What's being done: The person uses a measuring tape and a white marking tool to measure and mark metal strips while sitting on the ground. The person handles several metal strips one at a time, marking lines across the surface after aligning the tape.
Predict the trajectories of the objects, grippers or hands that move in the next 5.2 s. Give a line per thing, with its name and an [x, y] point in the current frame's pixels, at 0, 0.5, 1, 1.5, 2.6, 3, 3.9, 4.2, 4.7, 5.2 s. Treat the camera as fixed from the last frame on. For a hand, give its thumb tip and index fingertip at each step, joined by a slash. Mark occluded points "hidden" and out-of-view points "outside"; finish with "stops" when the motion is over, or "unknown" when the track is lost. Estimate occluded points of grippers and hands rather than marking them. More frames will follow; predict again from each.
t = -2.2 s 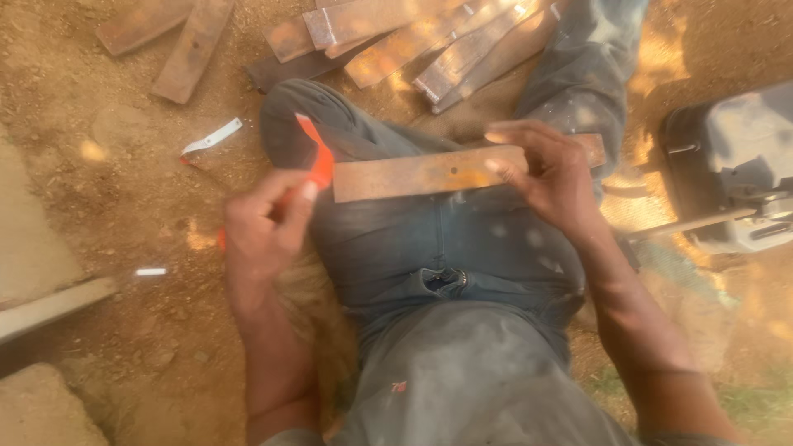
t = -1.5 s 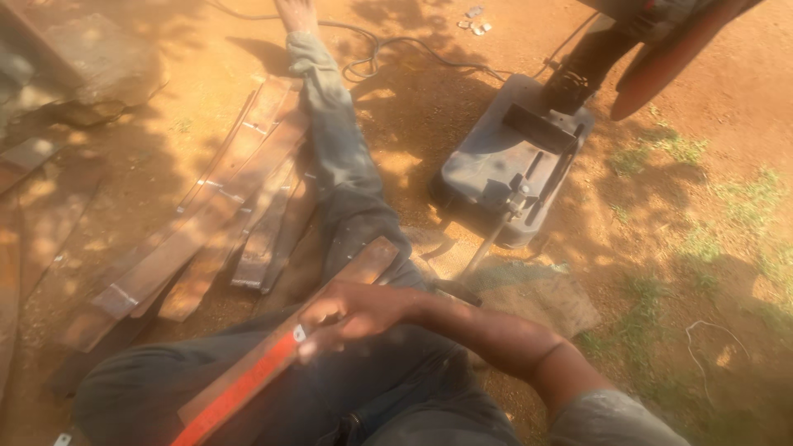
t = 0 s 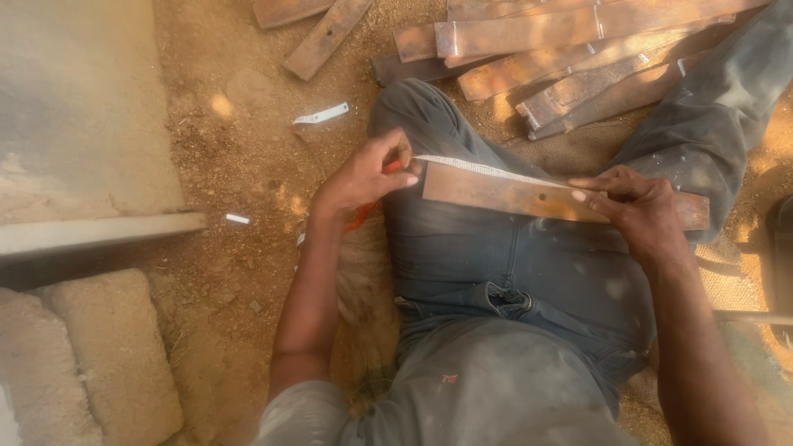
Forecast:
white and orange measuring tape: [477, 168] [481, 180] [486, 182] [486, 189] [500, 194] stops
white chalk piece: hidden hidden hidden hidden [750, 191] [632, 192] [623, 188] stops
left hand: [414, 171]/[400, 166] [404, 167]/[406, 162] [404, 169]/[407, 164] [398, 166]/[405, 167] [417, 174]/[413, 174] stops
right hand: [582, 196]/[580, 185] [581, 189]/[589, 178] [593, 193]/[601, 185] [602, 195]/[611, 190] [786, 184]/[766, 159] [641, 190]/[643, 182] [629, 184]/[632, 183] [620, 179]/[626, 176] [623, 181]/[628, 178] [626, 182]/[633, 178]

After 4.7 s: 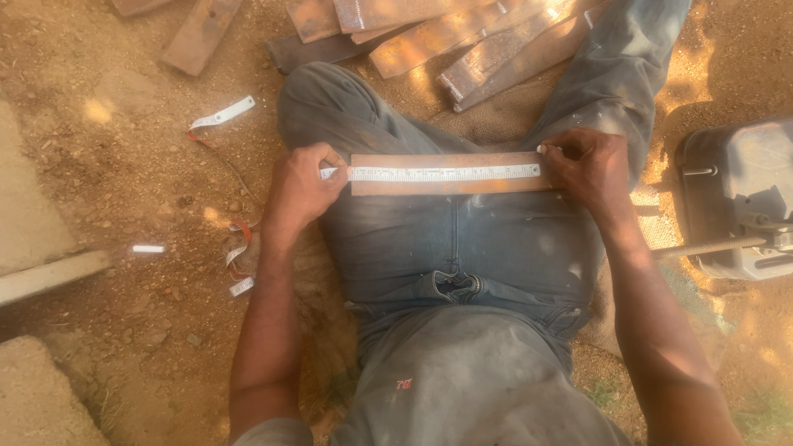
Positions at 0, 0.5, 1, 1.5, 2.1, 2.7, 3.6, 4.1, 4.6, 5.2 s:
short rusty metal strip: [486, 173] [486, 173] [486, 173] [486, 173] [494, 179] [515, 39] [473, 19] stops
long rusty metal strip: [204, 32] [204, 32] [204, 32] [204, 32] [204, 32] [204, 32] outside [263, 9] [254, 16] [254, 45]
white and orange measuring tape: [431, 175] [432, 175] [431, 174] [170, 157] [235, 235] stops
white chalk piece: [543, 149] [545, 148] [545, 151] [599, 164] [672, 125] [606, 130] hidden hidden hidden [560, 154]
left hand: [343, 172]/[339, 168] [344, 172]/[341, 165] [346, 172]/[340, 165] [145, 196]/[136, 194] [459, 204]/[453, 142] [477, 77]/[479, 41] outside [301, 32]/[265, 14] [290, 32]/[276, 24] [316, 65]/[292, 52]
right hand: [544, 145]/[548, 142] [547, 146]/[552, 142] [549, 151]/[551, 145] [605, 165]/[605, 162] [686, 126]/[672, 129] [618, 139]/[610, 140] [569, 154]/[557, 174] unknown

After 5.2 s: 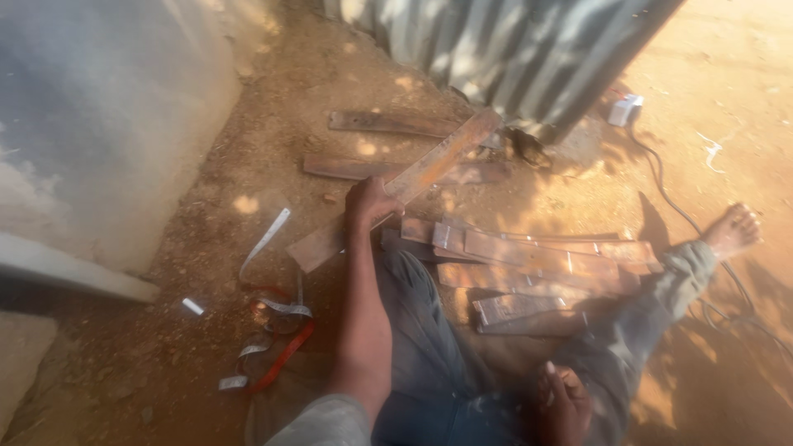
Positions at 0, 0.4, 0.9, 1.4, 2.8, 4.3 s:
long rusty metal strip: [399, 190] [504, 277] [486, 353] [505, 347] [492, 304] [493, 311]
white chalk piece: [550, 368] [510, 408] [506, 414] [494, 378] [506, 377] [502, 373]
left hand: [400, 217]/[388, 202] [466, 296]/[465, 266] [463, 302]/[464, 283] [480, 346]/[494, 323] [532, 300]/[500, 304] [523, 309]/[508, 306]
right hand: [551, 370]/[545, 380] [505, 409]/[505, 418] [508, 388]/[504, 384] [503, 383]/[498, 383] [510, 380]/[504, 378] [509, 378]/[503, 380]

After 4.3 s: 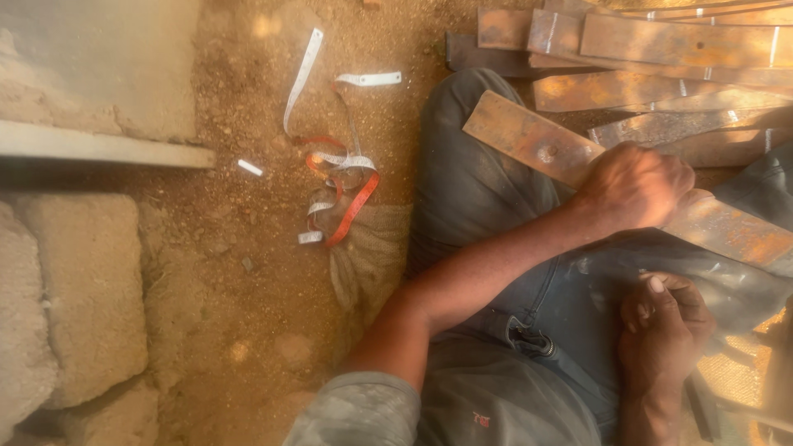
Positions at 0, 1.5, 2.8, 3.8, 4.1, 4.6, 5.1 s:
long rusty metal strip: [644, 198] [613, 244] [611, 216] [611, 216] [611, 216] [607, 214] [595, 221]
white and orange measuring tape: [344, 164] [344, 164] [340, 172] [433, 228] [427, 233] [425, 260] [416, 265]
white chalk piece: [646, 276] hidden [649, 292] hidden hidden hidden hidden
left hand: [681, 191]/[656, 187] [595, 230]/[599, 223] [309, 76]/[308, 73] [524, 272]/[520, 268] [522, 281]/[518, 278] [505, 162]/[507, 132] [506, 174]/[512, 142]
right hand: [655, 283]/[646, 285] [682, 318]/[676, 324] [657, 306]/[657, 303] [562, 292]/[562, 276] [555, 299]/[553, 288] [540, 301]/[541, 294] [534, 300]/[535, 296]

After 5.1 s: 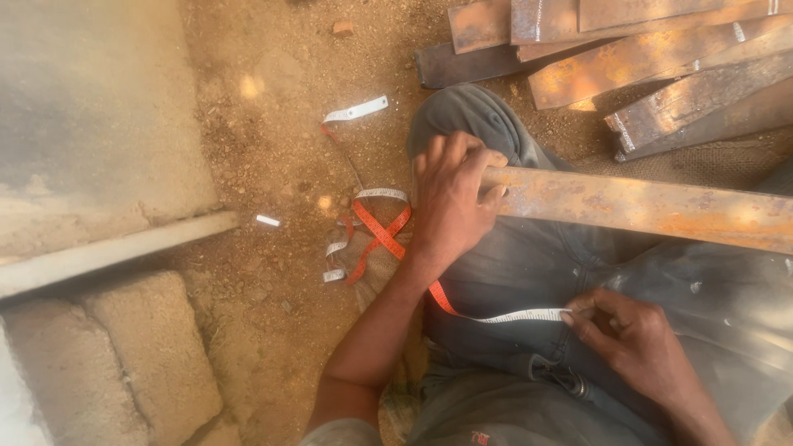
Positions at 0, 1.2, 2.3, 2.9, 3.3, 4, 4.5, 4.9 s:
long rusty metal strip: [644, 207] [618, 198] [640, 202] [720, 260] [683, 228] [698, 236] [664, 239] [668, 231]
white and orange measuring tape: [439, 295] [428, 288] [424, 277] [420, 283] [409, 282] [460, 296] [638, 237] [653, 206]
left hand: [501, 193]/[496, 161] [498, 185]/[488, 164] [429, 171]/[420, 176] [479, 230]/[464, 220] [433, 186]/[430, 185] [498, 215]/[475, 187] [552, 246]/[540, 243] [507, 188]/[496, 185]
right hand: [571, 320]/[573, 313] [571, 324]/[572, 314] [566, 319]/[565, 310] [566, 327]/[566, 316] [561, 339]/[561, 325] [616, 326]/[614, 319] outside outside

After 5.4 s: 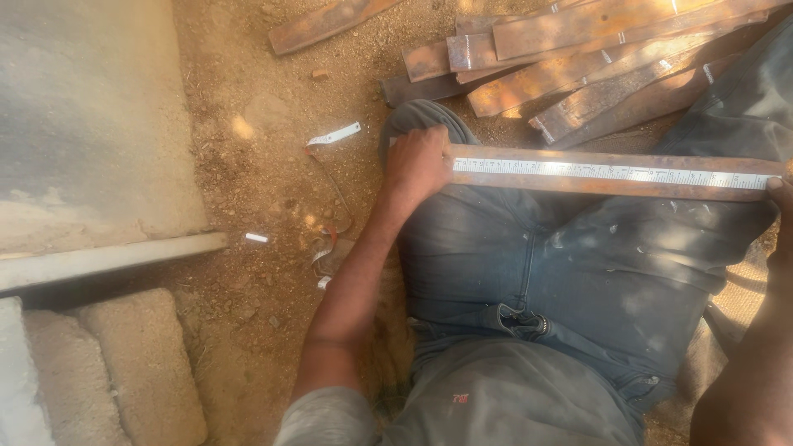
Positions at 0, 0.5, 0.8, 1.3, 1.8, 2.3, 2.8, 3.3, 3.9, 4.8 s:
white and orange measuring tape: [570, 170] [576, 176] [579, 177] [582, 172] [578, 174] [578, 173] [568, 173] [562, 174] [564, 171] [599, 170]
white chalk piece: hidden hidden hidden hidden outside [741, 195] [626, 160] [616, 164] [613, 163] [494, 144]
right hand: [775, 189]/[769, 187] [771, 196]/[774, 181] [772, 186]/outside [782, 191]/outside outside [760, 171]/[749, 174] [633, 161]/[638, 159] [625, 162]/[631, 168] [618, 163]/[625, 165] [502, 146]/[501, 138]

